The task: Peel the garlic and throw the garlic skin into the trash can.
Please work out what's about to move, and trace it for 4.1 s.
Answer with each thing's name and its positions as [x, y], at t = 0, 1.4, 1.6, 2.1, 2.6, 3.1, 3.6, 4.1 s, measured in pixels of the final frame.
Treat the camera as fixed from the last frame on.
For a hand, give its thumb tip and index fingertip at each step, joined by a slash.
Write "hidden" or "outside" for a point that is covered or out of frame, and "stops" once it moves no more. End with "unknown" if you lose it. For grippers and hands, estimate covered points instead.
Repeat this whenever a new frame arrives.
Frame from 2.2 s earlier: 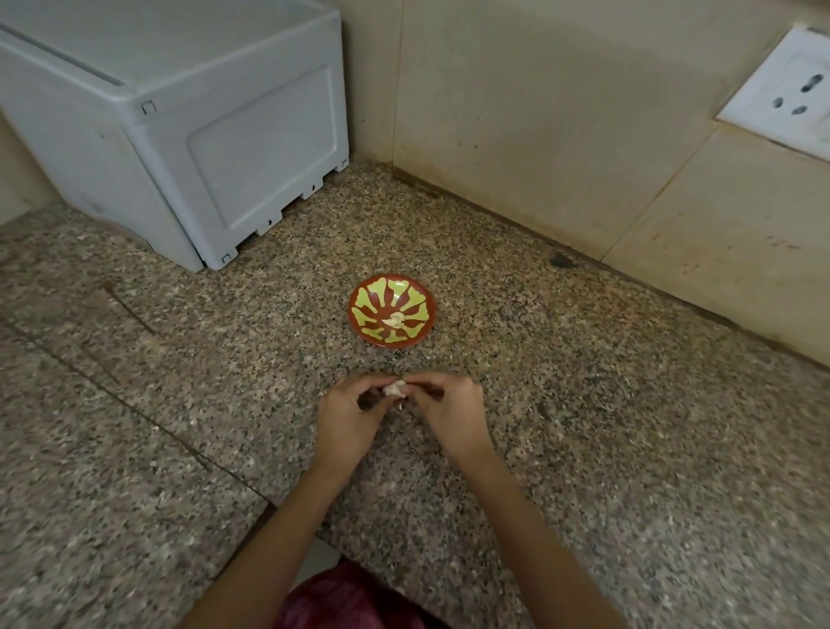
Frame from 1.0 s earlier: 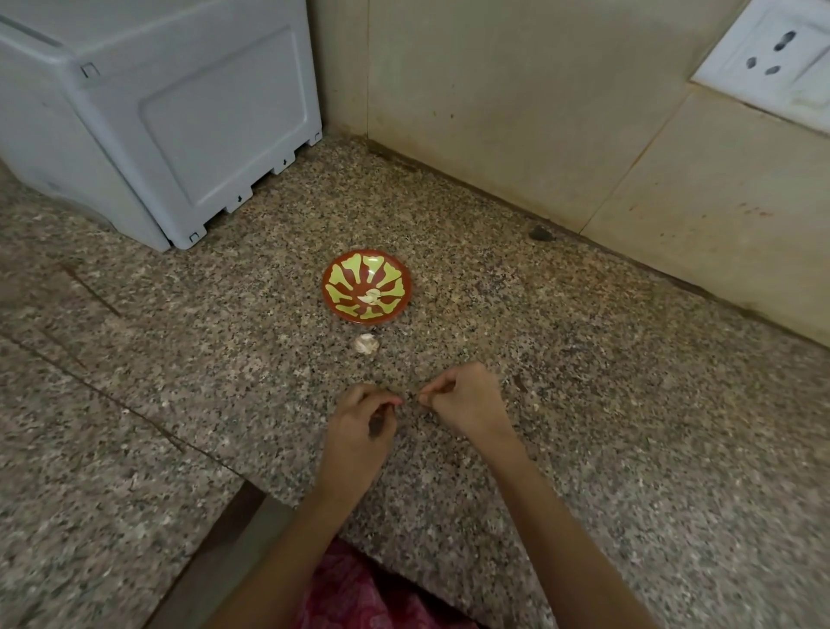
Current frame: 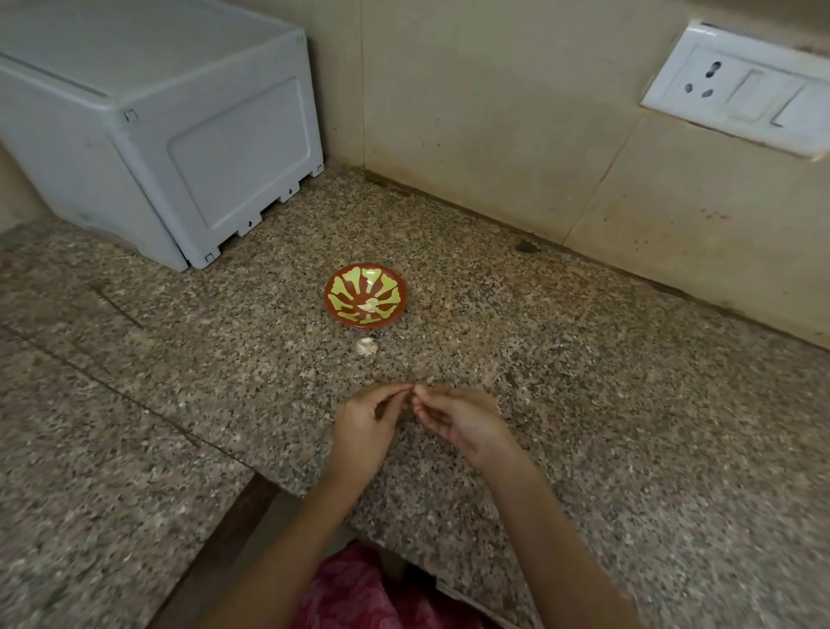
right hand: [413, 397]/[411, 398] [415, 386]/[414, 378] [417, 384]/[415, 375] [425, 383]/[423, 376] [422, 381]/[422, 374] [427, 386]/[425, 378] [424, 385]/[424, 377] [422, 392]/[420, 383]

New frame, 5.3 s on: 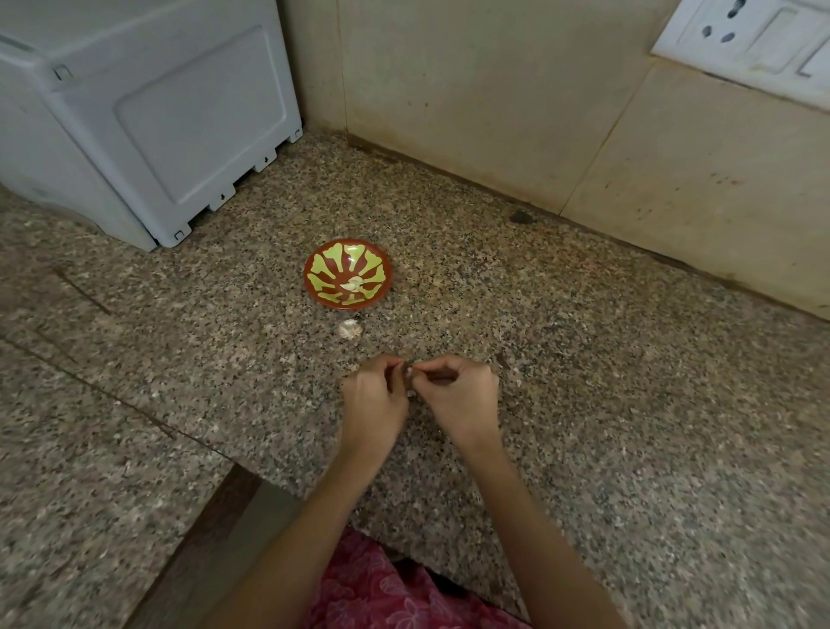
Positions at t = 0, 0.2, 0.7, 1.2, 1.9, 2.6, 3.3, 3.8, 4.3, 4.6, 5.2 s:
small garlic clove: [410, 371] [410, 371] [418, 365] [411, 363] [409, 358] [414, 353] [428, 338] stops
papery garlic skin: hidden hidden hidden hidden [401, 359] [396, 354] [362, 377] [355, 384] [357, 386] [358, 391] [415, 394]
left hand: [395, 369]/[400, 362] [392, 369]/[397, 363] [390, 370]/[399, 357] [401, 362]/[403, 352] [397, 365]/[396, 355] [387, 357]/[401, 357] [354, 379]/[366, 367] [350, 383]/[360, 371] [351, 388]/[362, 376] [350, 389]/[363, 379] [415, 396]/[413, 384]
right hand: [411, 373]/[412, 366] [415, 375]/[416, 365] [424, 372]/[422, 361] [419, 374]/[417, 357] [425, 365]/[415, 351] [422, 359]/[416, 351] [439, 353]/[427, 338] [430, 412]/[384, 382] [434, 429]/[412, 413] [443, 375]/[438, 363] [464, 385]/[460, 373]

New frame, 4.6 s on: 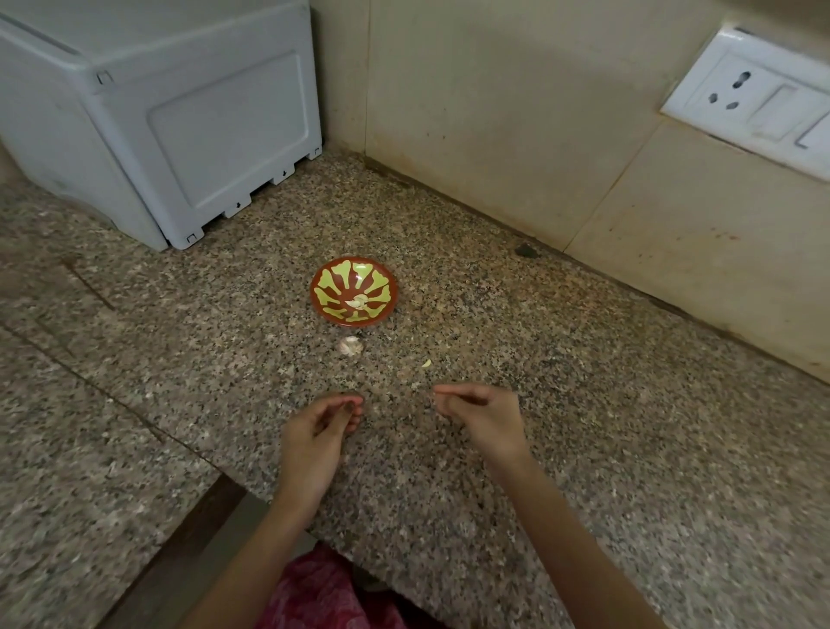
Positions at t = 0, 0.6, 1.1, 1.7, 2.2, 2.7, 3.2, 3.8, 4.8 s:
papery garlic skin: [354, 409] [410, 416] [365, 436] outside outside outside hidden hidden hidden
left hand: [346, 407]/[360, 397] [409, 419]/[409, 406] [357, 435]/[369, 431] outside outside outside outside outside outside
right hand: [440, 400]/[437, 388] [461, 412]/[457, 399] [459, 414]/[455, 401] outside outside outside outside outside outside

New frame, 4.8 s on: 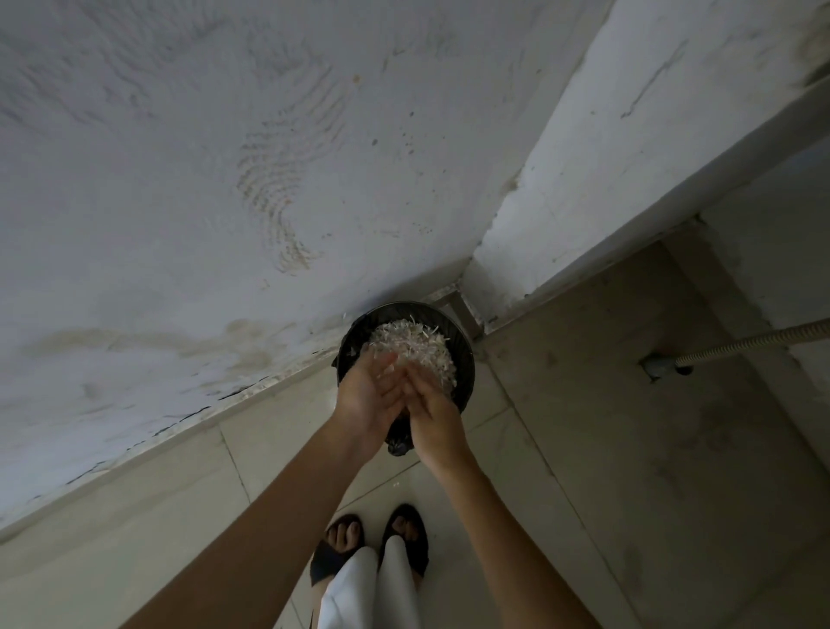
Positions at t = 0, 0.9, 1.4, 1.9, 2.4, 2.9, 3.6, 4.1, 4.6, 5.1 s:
left hand: [374, 347]/[408, 355] [409, 382]/[416, 378] unknown
right hand: [405, 384]/[400, 360] [443, 374]/[429, 353] unknown

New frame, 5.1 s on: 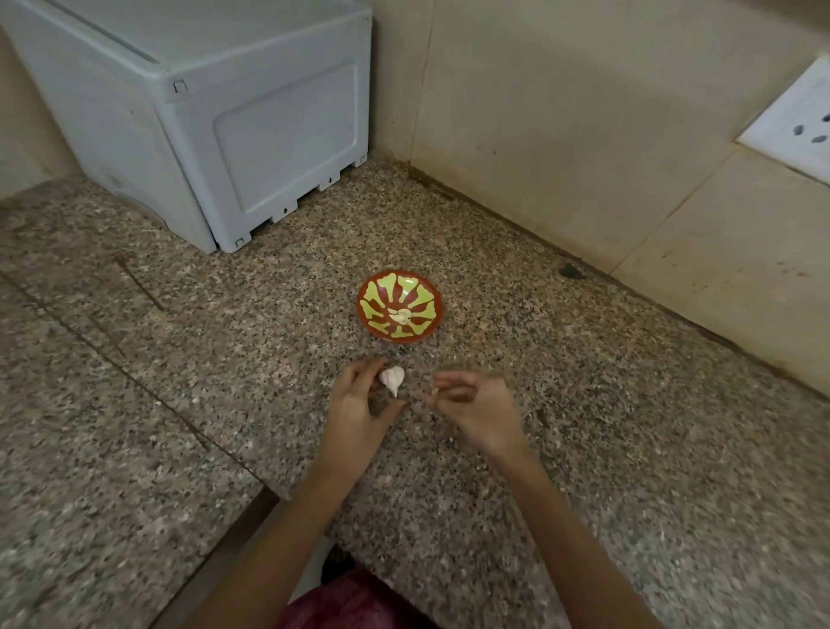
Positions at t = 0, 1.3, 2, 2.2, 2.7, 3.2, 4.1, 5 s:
small garlic clove: [433, 393] [441, 427] [442, 427] [440, 426] [447, 430] [447, 422] [448, 425] [449, 436]
left hand: [402, 403]/[384, 358] [415, 440]/[416, 425] [424, 426]/[432, 413] [423, 429]/[434, 416] [435, 436]/[433, 426] [434, 429]/[435, 413] [437, 433]/[439, 419] [432, 445]/[438, 431]
right hand: [428, 400]/[432, 379] [452, 429]/[443, 416] [447, 432]/[443, 425] [447, 428]/[443, 422] [448, 428]/[443, 428] [452, 424]/[447, 418] [451, 421]/[451, 410] [453, 439]/[452, 424]

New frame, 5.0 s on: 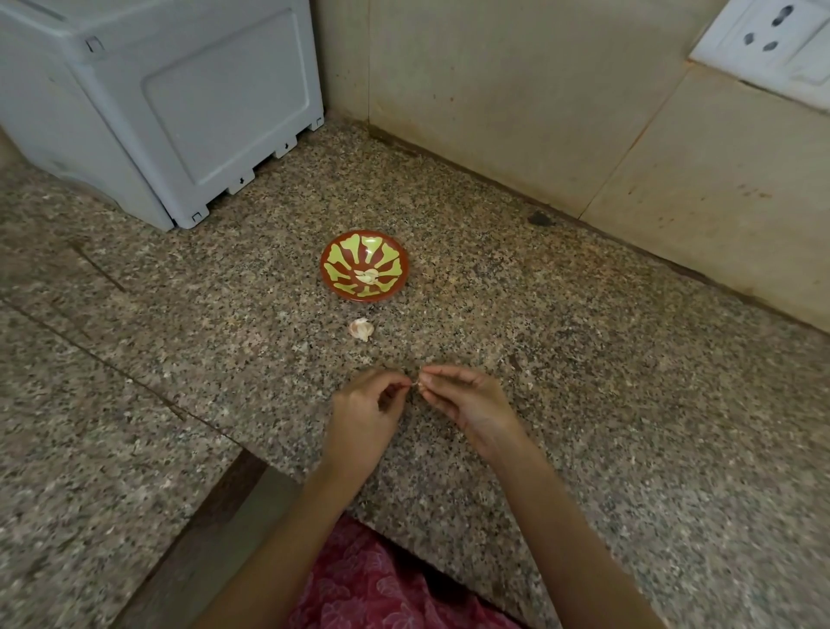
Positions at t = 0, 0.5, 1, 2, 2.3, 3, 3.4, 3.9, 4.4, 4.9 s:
small garlic clove: [419, 383] [422, 373] [420, 382] [415, 357] [414, 355] [419, 361] [421, 364] [418, 364] [419, 360] [412, 359]
left hand: [404, 394]/[409, 380] [409, 381]/[411, 368] [411, 377]/[415, 367] [406, 366]/[409, 357] [406, 364]/[409, 355] [386, 356]/[389, 351] [405, 369]/[406, 361] [403, 366]/[409, 357] [397, 358]/[405, 348] [400, 359]/[407, 353]
right hand: [422, 385]/[421, 372] [425, 387]/[420, 372] [420, 389]/[426, 375] [414, 369]/[421, 351] [414, 366]/[421, 345] [422, 365]/[424, 353] [429, 364]/[428, 353] [427, 367]/[426, 355] [429, 362]/[428, 353] [421, 362]/[422, 350]

